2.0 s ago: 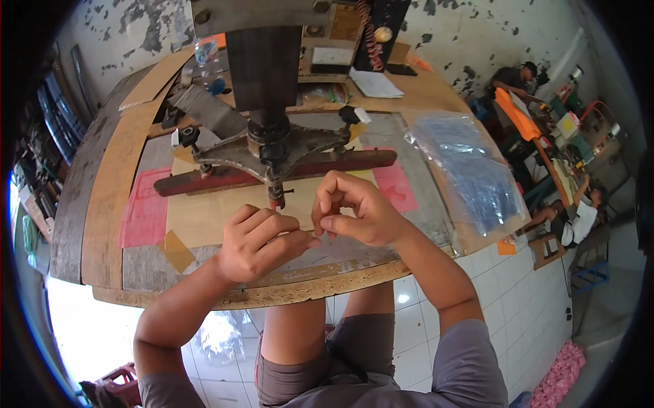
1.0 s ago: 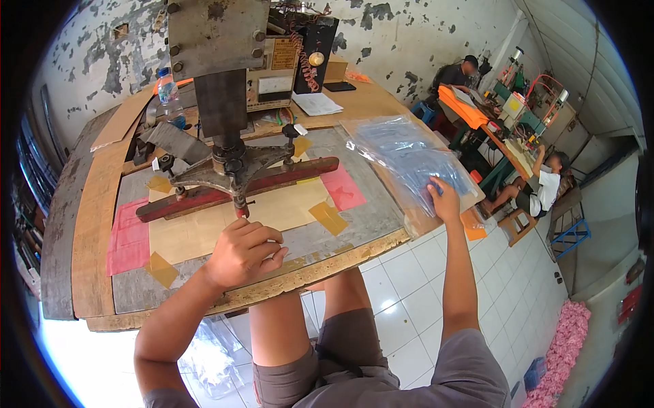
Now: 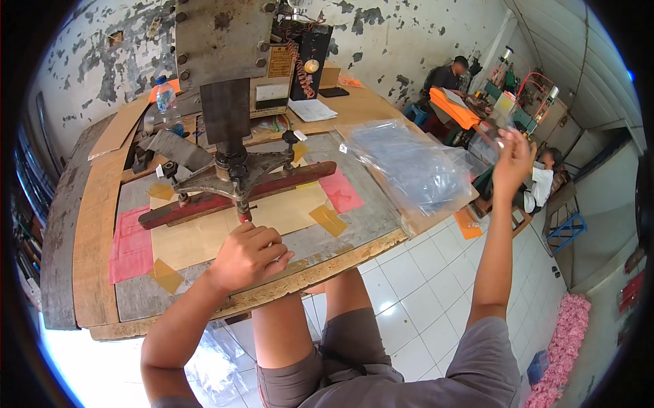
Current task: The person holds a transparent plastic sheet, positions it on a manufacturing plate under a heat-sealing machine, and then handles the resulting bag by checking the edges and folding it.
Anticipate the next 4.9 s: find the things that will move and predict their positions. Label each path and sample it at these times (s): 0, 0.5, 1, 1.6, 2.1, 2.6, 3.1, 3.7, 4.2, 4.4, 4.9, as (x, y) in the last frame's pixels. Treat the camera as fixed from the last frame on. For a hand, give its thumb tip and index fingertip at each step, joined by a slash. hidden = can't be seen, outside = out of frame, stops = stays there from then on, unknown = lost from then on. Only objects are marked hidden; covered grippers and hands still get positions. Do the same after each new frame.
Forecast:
transparent plastic sheet: (424, 166) (456, 199) (470, 216) (403, 229) (252, 340) (344, 320) (384, 280) (392, 267) (390, 249) (392, 247) (351, 303)
left hand: (284, 254)/(280, 254) (296, 269)/(299, 256) (393, 249)/(400, 222) (362, 235)/(363, 223) (135, 362)/(126, 357) (284, 279)/(285, 274) (338, 250)/(336, 244) (315, 271)/(322, 246) (282, 288)/(285, 249) (281, 293)/(292, 255) (328, 240)/(390, 256)
right hand: (509, 134)/(507, 128) (537, 169)/(533, 157) (552, 249)/(551, 221) (419, 257)/(414, 234) (429, 202)/(430, 187) (443, 304)/(386, 237) (409, 227)/(400, 204) (437, 169)/(427, 156) (466, 148)/(456, 139) (465, 148)/(456, 139) (391, 195)/(379, 192)

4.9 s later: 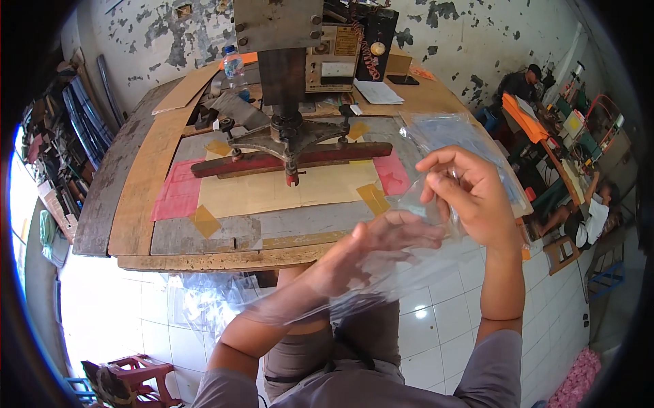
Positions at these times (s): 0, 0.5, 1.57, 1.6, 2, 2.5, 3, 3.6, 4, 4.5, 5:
transparent plastic sheet: (358, 270) (380, 237) (372, 230) (373, 230) (397, 236) (401, 242) (399, 250) (408, 264) (413, 273) (384, 292) (401, 298)
left hand: (356, 204)/(418, 240) (194, 220)/(204, 231) (305, 235)/(290, 191) (321, 238)/(309, 193) (332, 232)/(324, 233) (328, 229)/(330, 236) (302, 225)/(323, 242) (328, 281)/(354, 252) (340, 289)/(352, 271) (279, 283)/(308, 261) (295, 314)/(344, 282)
right hand: (432, 176)/(421, 171) (528, 144)/(522, 134) (507, 158)/(496, 148) (507, 157)/(496, 148) (527, 158)/(519, 149) unknown

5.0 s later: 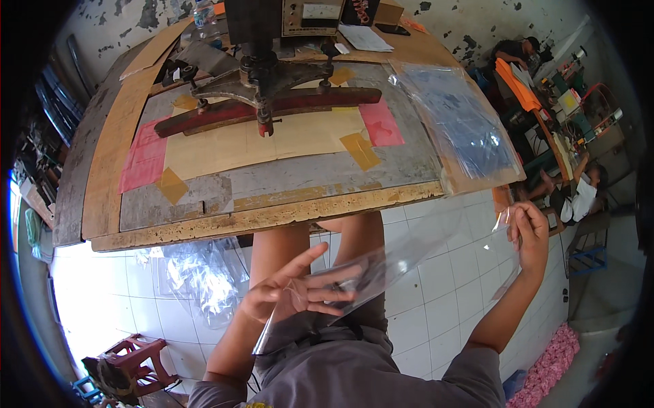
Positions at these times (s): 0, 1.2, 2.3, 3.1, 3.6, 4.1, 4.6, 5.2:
transparent plastic sheet: (393, 267) (381, 305) (304, 247) (290, 258) (293, 270) (300, 277) (288, 277) (277, 272)
left hand: (274, 290)/(329, 248) (269, 339)/(270, 288) (241, 262)/(259, 210) (206, 279)/(233, 230) (203, 287)/(210, 234) (208, 283)/(219, 240) (227, 262)/(248, 242) (224, 243)/(252, 226)
right hand: (520, 207)/(510, 213) (538, 249)/(538, 235) (299, 293)/(320, 233) (366, 224)/(372, 203) (396, 227)/(396, 213) (413, 255)/(417, 216) (326, 296)/(315, 284) (314, 276)/(313, 272)

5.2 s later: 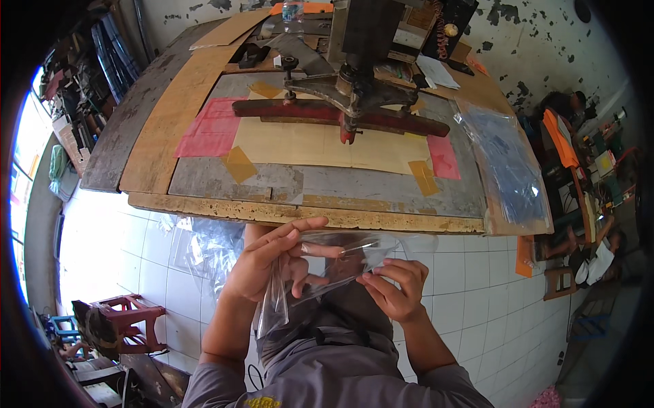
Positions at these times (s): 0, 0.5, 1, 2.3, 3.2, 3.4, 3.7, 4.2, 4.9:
transparent plastic sheet: (332, 270) (333, 263) (368, 286) (404, 294) (396, 289) (390, 286) (379, 277) (342, 275) (342, 288)
left hand: (291, 232)/(318, 223) (284, 227)/(315, 218) (308, 263)/(325, 247) (324, 289)/(334, 305) (320, 272)/(320, 288) (317, 271)/(326, 283) (299, 261)/(332, 260) (265, 246)/(304, 245) (218, 230)/(241, 223)
right hand: (360, 282)/(365, 277) (363, 272)/(367, 268) (424, 288)/(430, 293) (420, 307)/(420, 307) (423, 298)/(426, 291) (421, 292)/(425, 285) (417, 282)/(459, 259) (410, 272)/(397, 262) (436, 287)/(421, 289)

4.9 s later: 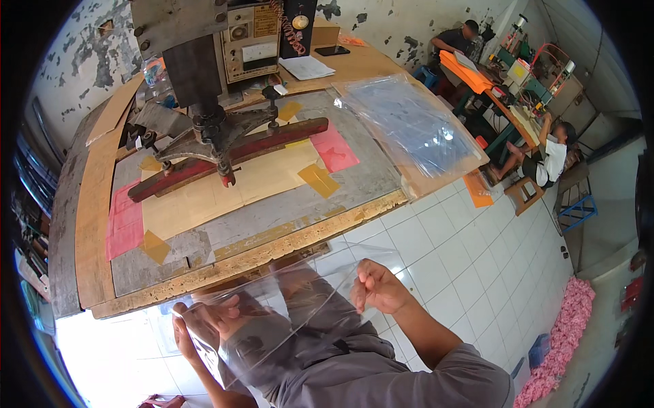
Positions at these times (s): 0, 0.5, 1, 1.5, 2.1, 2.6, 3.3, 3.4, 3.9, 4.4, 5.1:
transparent plastic sheet: (286, 318) (300, 309) (308, 323) (322, 321) (324, 325) (326, 328) (315, 303) (314, 303) (300, 298) (293, 283) (266, 262)
left hand: (166, 311)/(179, 297) (228, 321)/(249, 315) (259, 321)/(272, 326) (290, 322)/(293, 323) (317, 321)/(325, 316) (316, 314)/(320, 302) (303, 286)/(296, 278) (302, 287)/(291, 282) (253, 298)/(236, 294) (213, 280)/(200, 277) (192, 243)/(184, 224)
right hand: (377, 278)/(364, 286) (360, 279)/(368, 256) (343, 323)/(337, 307) (370, 300)/(358, 296) (326, 324)/(316, 299) (329, 311)/(322, 293) (327, 271)/(322, 261) (329, 269)/(323, 261) (348, 246)/(341, 244) (366, 220)/(356, 219) (306, 181)/(309, 180)

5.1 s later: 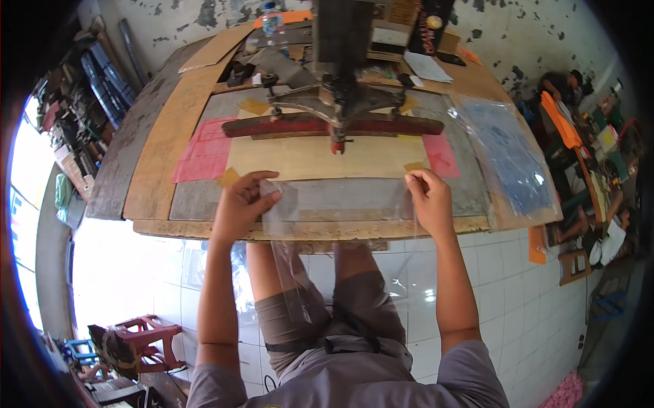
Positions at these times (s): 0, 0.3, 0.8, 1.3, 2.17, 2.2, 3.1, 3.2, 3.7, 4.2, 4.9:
left hand: (277, 196)/(275, 175) (279, 208)/(276, 188) (281, 206)/(280, 187) stops
right hand: (409, 177)/(411, 177) (415, 179)/(413, 182) (420, 177)/(416, 180) (423, 177)/(417, 181) (421, 178)/(414, 182) (421, 178)/(414, 181) (415, 209)/(418, 197) (418, 208)/(419, 198) (426, 198)/(422, 196) (417, 204)/(422, 187) (401, 229)/(405, 193)

